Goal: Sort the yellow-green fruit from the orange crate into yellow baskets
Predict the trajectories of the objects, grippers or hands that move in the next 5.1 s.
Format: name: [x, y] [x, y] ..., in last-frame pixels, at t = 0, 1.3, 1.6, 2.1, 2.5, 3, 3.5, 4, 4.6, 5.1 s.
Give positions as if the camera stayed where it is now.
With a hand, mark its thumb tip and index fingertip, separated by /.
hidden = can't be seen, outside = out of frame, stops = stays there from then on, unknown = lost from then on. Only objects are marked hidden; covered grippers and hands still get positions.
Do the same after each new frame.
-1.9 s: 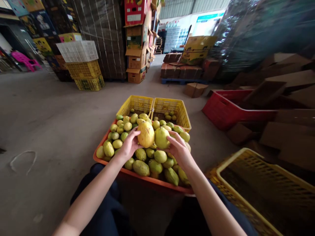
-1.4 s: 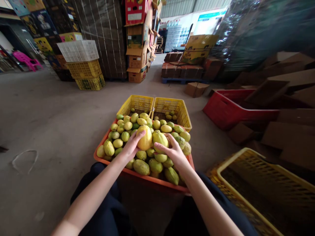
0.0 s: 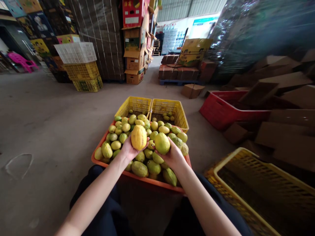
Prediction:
large yellow lemon: [139, 138] [138, 141] [140, 142] [149, 147] [143, 157] [158, 143] [157, 145] [156, 144] [155, 148] [156, 147]
yellow-green lemon: [162, 144] hidden [163, 144] [154, 141] [147, 138] [139, 140] stops
left hand: [135, 132]/[141, 129] [134, 128]/[142, 129] [136, 131]/[143, 131] [144, 137]/[147, 130] [142, 129]/[149, 132] [134, 127]/[143, 137] [136, 128]/[145, 139] [136, 134]/[142, 132] stops

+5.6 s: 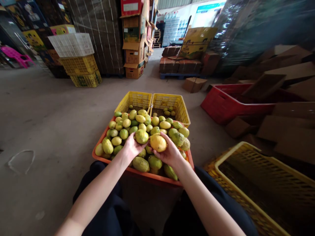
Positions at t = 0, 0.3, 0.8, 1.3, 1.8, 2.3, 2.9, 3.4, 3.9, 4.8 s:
large yellow lemon: [158, 143] [161, 139] [168, 130] [165, 137] [162, 140] [165, 140] [165, 143] [165, 142] [162, 141] hidden
yellow-green lemon: [141, 136] [142, 131] [144, 127] [142, 129] [142, 132] [141, 132] [138, 132] [141, 133] [140, 134] [146, 130]
left hand: [136, 131]/[142, 130] [142, 126]/[141, 124] [153, 134]/[140, 121] [138, 123]/[145, 123] [138, 127]/[146, 125] [137, 126]/[147, 126] [134, 125]/[142, 124] [137, 124]/[144, 126] [136, 129]/[143, 126] [151, 135]/[150, 125]
right hand: [158, 133]/[152, 137] [157, 131]/[162, 132] [159, 135]/[171, 124] [166, 130]/[163, 128] [165, 130]/[159, 132] [167, 130]/[161, 131] [165, 131]/[162, 133] [166, 133]/[164, 133] [164, 134]/[158, 133] unknown

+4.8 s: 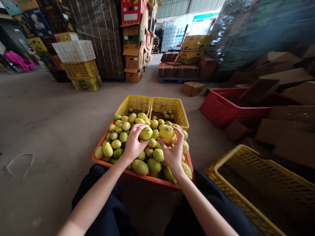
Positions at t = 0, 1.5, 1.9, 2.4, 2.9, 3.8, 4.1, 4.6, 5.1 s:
yellow-green lemon: [145, 133] [143, 140] [140, 141] [141, 143] [139, 146] [135, 138] [135, 133] [137, 138] [138, 136]
left hand: [150, 138]/[149, 128] [141, 126]/[146, 130] [137, 130]/[139, 132] [137, 133]/[140, 135] [138, 130]/[140, 136] [131, 130]/[138, 126] [130, 130]/[138, 128] [134, 131]/[139, 123] [135, 130]/[140, 124]

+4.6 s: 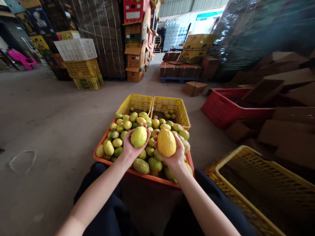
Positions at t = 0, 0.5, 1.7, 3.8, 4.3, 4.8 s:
large yellow lemon: [166, 142] [163, 140] [163, 138] [168, 106] [169, 113] hidden
left hand: [135, 129]/[140, 122] [136, 129]/[142, 122] [134, 127]/[137, 119] [125, 146]/[125, 144] [122, 144]/[122, 145] unknown
right hand: [171, 133]/[164, 131] [168, 132]/[163, 128] [170, 132]/[166, 128] [173, 103]/[170, 104] unknown

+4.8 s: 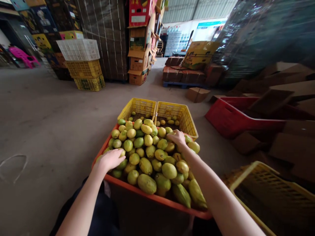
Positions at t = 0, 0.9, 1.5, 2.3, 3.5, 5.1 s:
pale yellow lemon: hidden [191, 160] [183, 159] [174, 160] [171, 161] [176, 158]
large mottled yellow-green lemon: [147, 184] [147, 184] [149, 185] [137, 154] [152, 158] [153, 159]
right hand: [168, 134]/[171, 132] [191, 147]/[181, 149] [183, 146]/[173, 147] [174, 147]/[171, 152] [178, 153]/[168, 152] [176, 150]/[174, 149]

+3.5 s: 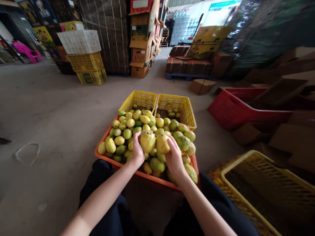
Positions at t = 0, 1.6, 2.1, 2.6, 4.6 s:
pale yellow lemon: [163, 143] [169, 141] [163, 140] [159, 139] [147, 138]
large mottled yellow-green lemon: [147, 140] [149, 143] [163, 140] hidden [163, 142]
left hand: [139, 131]/[147, 132] [146, 132]/[151, 134] [162, 137]/[162, 135] [154, 129]/[156, 128] [146, 129]/[147, 126]
right hand: [170, 136]/[163, 136] [169, 134]/[169, 134] [158, 143]/[163, 132] [168, 135]/[164, 134] [161, 137]/[162, 131]

